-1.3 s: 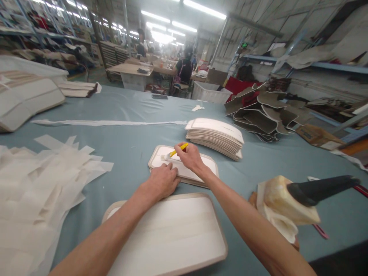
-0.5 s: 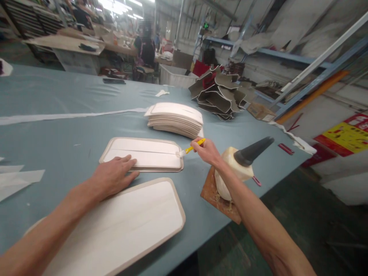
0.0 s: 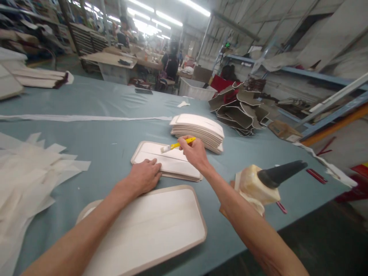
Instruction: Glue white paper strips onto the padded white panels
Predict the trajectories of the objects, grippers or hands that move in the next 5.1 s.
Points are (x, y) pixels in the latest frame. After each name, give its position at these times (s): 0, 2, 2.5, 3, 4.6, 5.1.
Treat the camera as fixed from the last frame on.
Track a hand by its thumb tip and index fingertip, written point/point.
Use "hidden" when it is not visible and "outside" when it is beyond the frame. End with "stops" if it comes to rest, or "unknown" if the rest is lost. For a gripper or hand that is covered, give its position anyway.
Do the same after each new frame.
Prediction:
yellow-handled glue brush: (177, 145) (288, 200) (297, 215) (293, 209) (275, 236) (275, 236)
padded white panel with beige rim: (167, 160) hidden hidden (167, 128) (146, 230) (141, 245)
right hand: (181, 139)/(179, 144) (299, 193)/(288, 198) (292, 213)/(281, 210) (279, 201)/(280, 215) (199, 228)/(202, 215) unknown

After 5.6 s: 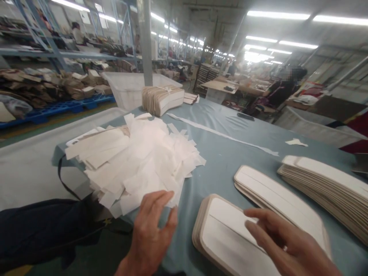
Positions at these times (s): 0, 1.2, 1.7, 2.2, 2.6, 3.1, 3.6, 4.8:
white paper strip: hidden hidden (147, 168) (179, 161) (211, 242) outside (253, 259) (257, 252)
left hand: (168, 205)/(171, 196) (135, 187)/(134, 176) (128, 187)/(132, 177) (155, 187)/(156, 178) (207, 226)/(193, 248) outside (216, 255)/(224, 250) (214, 245)/(220, 240)
right hand: (235, 217)/(231, 214) (154, 173)/(150, 168) (159, 168)/(160, 173) (185, 167)/(193, 170) (208, 237)/(213, 235) (256, 238)/(258, 258) (236, 225)/(239, 238) (233, 219)/(235, 231)

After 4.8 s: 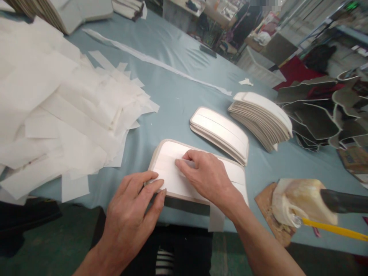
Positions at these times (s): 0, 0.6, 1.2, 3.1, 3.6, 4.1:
white paper strip: (198, 178) (199, 177) (198, 175) (193, 166) (189, 164) (203, 167)
left hand: (158, 188)/(163, 183) (158, 160)/(162, 155) (163, 158)/(163, 158) unknown
right hand: (180, 160)/(182, 168) (179, 159)/(181, 167) (181, 162)/(182, 167) (239, 176)/(244, 180) (247, 180)/(244, 178) (260, 187)/(255, 171)

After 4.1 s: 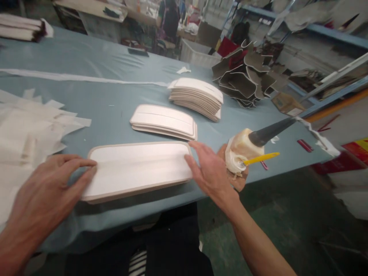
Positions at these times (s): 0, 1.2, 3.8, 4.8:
yellow-handled glue brush: (259, 159) (259, 159) (259, 157) (277, 167)
left hand: (91, 170)/(93, 166) (107, 185)/(106, 164) (154, 121)/(152, 113) unknown
right hand: (186, 156)/(186, 145) (173, 180)/(182, 156) (256, 152)/(251, 155) (278, 163)/(267, 164)

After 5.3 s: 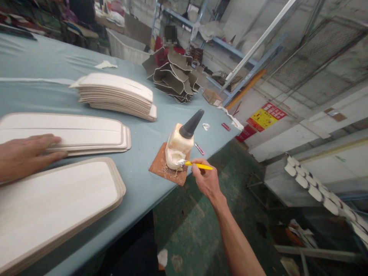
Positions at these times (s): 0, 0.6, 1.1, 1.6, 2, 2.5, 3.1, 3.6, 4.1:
yellow-handled glue brush: (195, 165) (178, 148) (64, 111) (12, 114) (16, 117) (66, 120) (131, 124) (140, 125) (140, 128)
padded white panel with beige rim: (62, 130) (62, 130) (62, 130) (62, 130) (62, 130) (62, 130) (62, 130) (68, 137) (54, 124)
right hand: (193, 165)/(189, 165) (183, 138)/(180, 146) (47, 99)/(71, 114) outside/(5, 116) outside/(8, 121) (61, 117)/(65, 122) (127, 122)/(129, 126) (139, 119)/(141, 124) (147, 120)/(145, 127)

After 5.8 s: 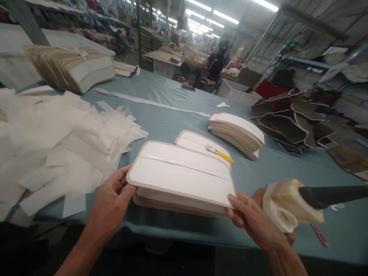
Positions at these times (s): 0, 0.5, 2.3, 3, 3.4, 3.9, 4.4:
padded white panel with beige rim: (182, 173) (183, 187) (128, 175) stops
left hand: (141, 177)/(138, 165) (146, 208)/(142, 184) (98, 196)/(110, 211) (35, 186)/(55, 188) (22, 178)/(39, 177) outside outside/(2, 162)
right hand: (228, 193)/(230, 213) (225, 201)/(227, 193) (148, 159)/(157, 175) (46, 147)/(52, 152) (49, 142)/(48, 144) (60, 147)/(54, 146) (60, 140)/(54, 138)

